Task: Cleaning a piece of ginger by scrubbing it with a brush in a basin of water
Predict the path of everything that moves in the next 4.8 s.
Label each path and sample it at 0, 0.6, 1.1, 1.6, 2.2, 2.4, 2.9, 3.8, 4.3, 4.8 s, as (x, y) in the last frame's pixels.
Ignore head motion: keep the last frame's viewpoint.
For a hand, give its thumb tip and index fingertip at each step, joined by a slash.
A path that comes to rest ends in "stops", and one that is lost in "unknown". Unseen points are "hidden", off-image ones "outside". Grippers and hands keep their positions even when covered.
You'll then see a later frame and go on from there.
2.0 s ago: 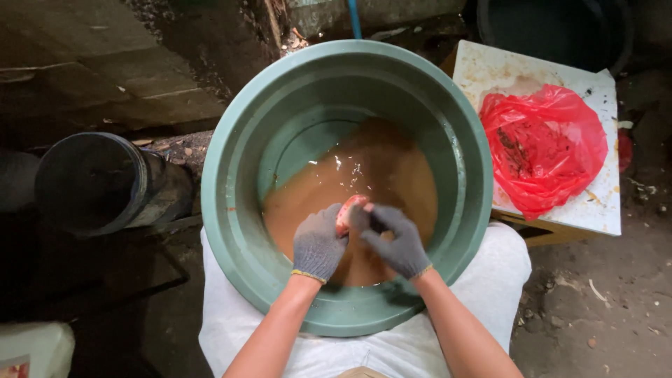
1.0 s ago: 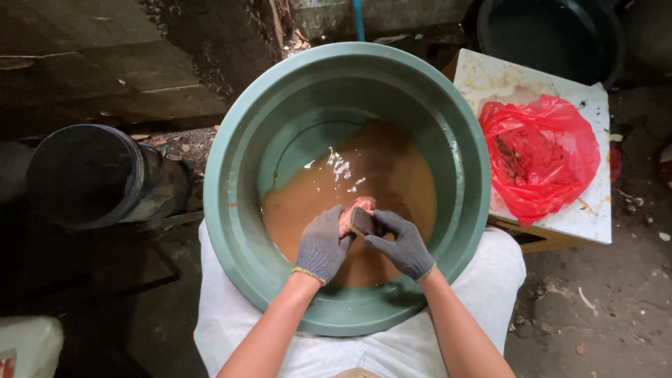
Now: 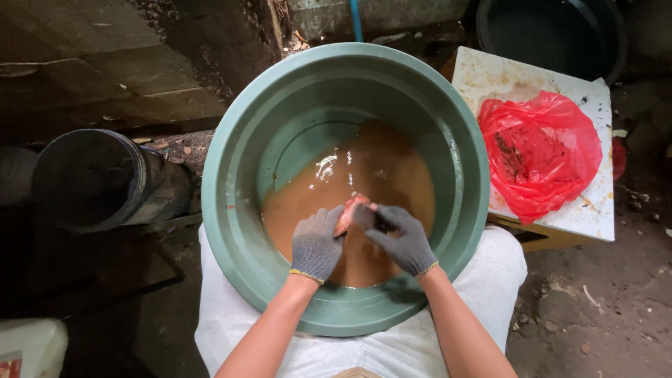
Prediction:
reddish ginger piece: (349, 213) (357, 220) (358, 222) (362, 221) (355, 218) (354, 218) (354, 219) (355, 216) (349, 222) (351, 227)
small scrub brush: (368, 217) (383, 203) (377, 209) (388, 203) (385, 202) (386, 206) (375, 209) (390, 200) (377, 206) (378, 210)
left hand: (344, 233)/(343, 210) (342, 233)/(350, 219) (348, 230)/(349, 223) (350, 232)/(349, 223) (344, 235)/(345, 215) (346, 235)/(346, 216) (342, 239)/(344, 220) (355, 232)/(347, 213) (351, 224)/(341, 219) (343, 223)/(343, 233)
right hand: (363, 233)/(373, 206) (378, 217)/(393, 197) (373, 221)/(386, 200) (381, 211)/(399, 197) (385, 214)/(397, 202) (379, 210)/(392, 206) (371, 222)/(381, 203) (383, 210)/(400, 195) (372, 220)/(387, 201) (376, 219)/(387, 202)

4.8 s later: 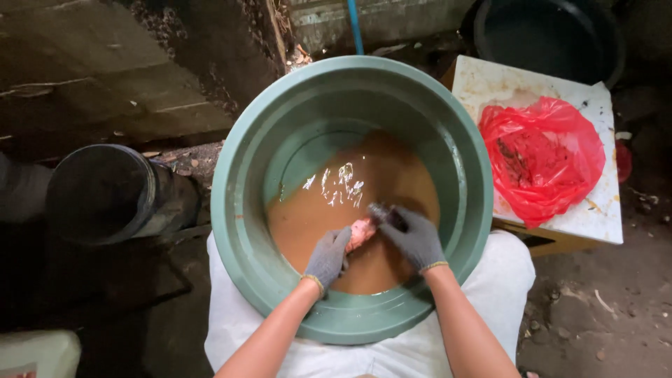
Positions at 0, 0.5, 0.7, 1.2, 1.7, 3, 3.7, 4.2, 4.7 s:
reddish ginger piece: (358, 234) (346, 248) (347, 251) (359, 258) (361, 241) (370, 234) (368, 239) (358, 253) (353, 253)
small scrub brush: (384, 216) (390, 208) (392, 208) (389, 210) (363, 241) (407, 194) (403, 206) (376, 248) (386, 252)
left hand: (350, 230)/(350, 240) (354, 239)/(352, 242) (348, 240)/(354, 243) (353, 253)/(364, 260) (356, 252)/(358, 258) (367, 247)/(366, 238) (364, 249)/(358, 246) (372, 279)/(374, 275) (341, 256)/(355, 269)
right hand: (382, 225)/(392, 208) (380, 217)/(394, 207) (382, 218)/(395, 210) (383, 218)/(396, 205) (365, 256)/(368, 230) (400, 198)/(410, 198) (395, 216)/(408, 209) (381, 252)/(385, 230) (380, 264)/(397, 242)

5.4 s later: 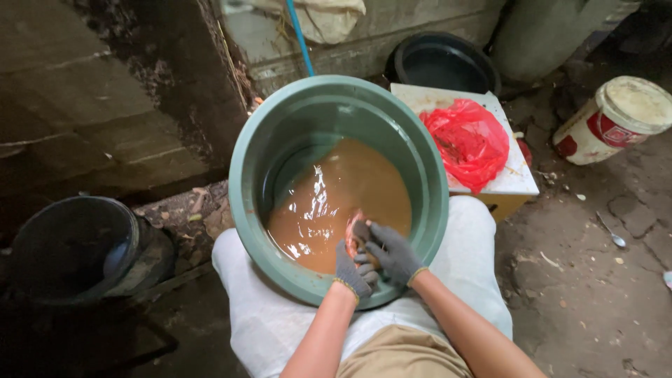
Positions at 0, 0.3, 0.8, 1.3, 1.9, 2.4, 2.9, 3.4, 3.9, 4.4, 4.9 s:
reddish ginger piece: (353, 233) (358, 234) (360, 235) (358, 235) (369, 223) (362, 224) (371, 221) (367, 223) (362, 229) (362, 229) (339, 230)
small scrub brush: (362, 232) (368, 231) (373, 226) (370, 230) (391, 213) (383, 219) (394, 218) (395, 211) (375, 226) stops
left hand: (353, 243)/(353, 246) (358, 247)/(362, 254) (357, 242)/(370, 249) (355, 236)/(372, 244) (361, 233)/(366, 246) (379, 238)/(360, 245) (377, 240)/(365, 248) (375, 241)/(361, 250) (372, 244)/(358, 250) (371, 246)/(356, 251) (350, 244)/(337, 237)
right hand: (366, 241)/(368, 220) (373, 240)/(375, 219) (376, 237)/(379, 216) (375, 238)/(377, 217) (392, 224)/(398, 205) (386, 229)/(391, 209) (393, 222)/(396, 210) (396, 223)/(402, 205) (382, 238)/(385, 217) stops

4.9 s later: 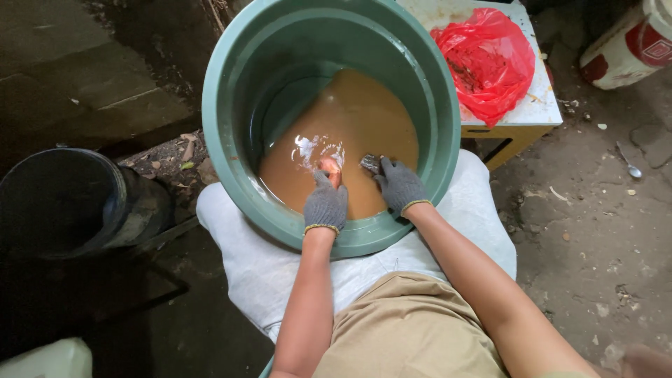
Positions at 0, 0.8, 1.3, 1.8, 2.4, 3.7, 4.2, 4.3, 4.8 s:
reddish ginger piece: (331, 171) (349, 181) (349, 182) (352, 179) (356, 187) (350, 187) hidden hidden hidden
small scrub brush: (372, 165) (360, 183) (361, 185) (366, 170) (369, 174) (367, 172) (406, 143) stops
left hand: (343, 186)/(329, 179) (353, 186)/(347, 173) (354, 185)/(346, 177) (358, 185)/(349, 173) (359, 191)/(352, 188) (354, 186)/(343, 180) (366, 189)/(353, 174) (371, 182)/(357, 170) (361, 177)/(358, 182)
right hand: (376, 175)/(381, 156) (368, 181)/(366, 168) (368, 183)/(365, 170) (369, 178)/(375, 164) (368, 184)/(374, 165) (368, 184)/(373, 169) (404, 148)/(415, 139) stops

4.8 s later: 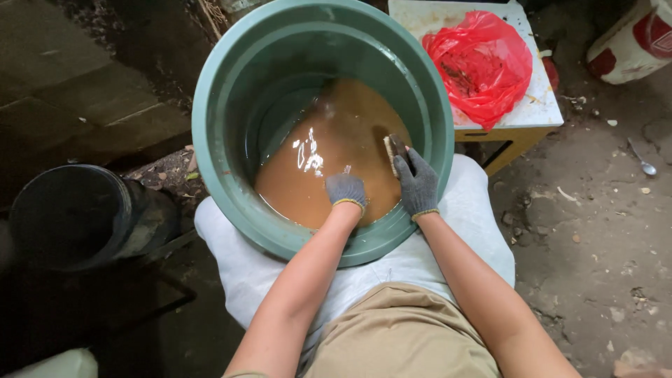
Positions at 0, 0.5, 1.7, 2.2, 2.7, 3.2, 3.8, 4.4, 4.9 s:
reddish ginger piece: hidden hidden (370, 191) hidden hidden hidden hidden (368, 203) (381, 202)
left hand: (353, 187)/(352, 192) (352, 191)/(352, 194) (362, 173)/(356, 179) (368, 187)/(364, 182) (354, 179)/(347, 176) (363, 194)/(361, 194) (359, 192)/(356, 191) (376, 205)/(353, 206) (390, 213)/(372, 206)

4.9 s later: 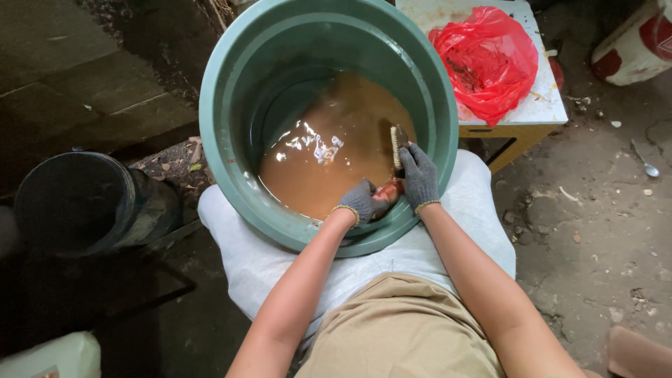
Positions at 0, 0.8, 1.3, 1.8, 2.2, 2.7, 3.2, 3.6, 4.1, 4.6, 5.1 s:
small scrub brush: (398, 147) (363, 171) (357, 177) (359, 178) (361, 174) (369, 176) (378, 168) (368, 176) (366, 177) (376, 163) (374, 164)
reddish ginger piece: (385, 193) (351, 183) (344, 182) (348, 180) (348, 175) (358, 186) (357, 182) (356, 186) (354, 186) (355, 182) (355, 181)
left hand: (393, 203)/(375, 197) (355, 178)/(344, 182) (354, 185)/(343, 168) (356, 191)/(344, 168) (361, 183)/(346, 164) (369, 197)/(354, 182) (368, 192)/(352, 175) (369, 192)/(358, 182) (368, 193)/(357, 184) (368, 190)/(352, 175) (368, 190)/(352, 174)
right hand: (402, 146)/(406, 140) (370, 173)/(372, 159) (363, 182)/(366, 164) (363, 178)/(363, 166) (367, 176)/(364, 164) (371, 191)/(372, 167) (378, 181)/(380, 158) (370, 189)/(374, 162) (370, 189)/(374, 163) (373, 174)/(384, 158) (372, 175)/(381, 160)

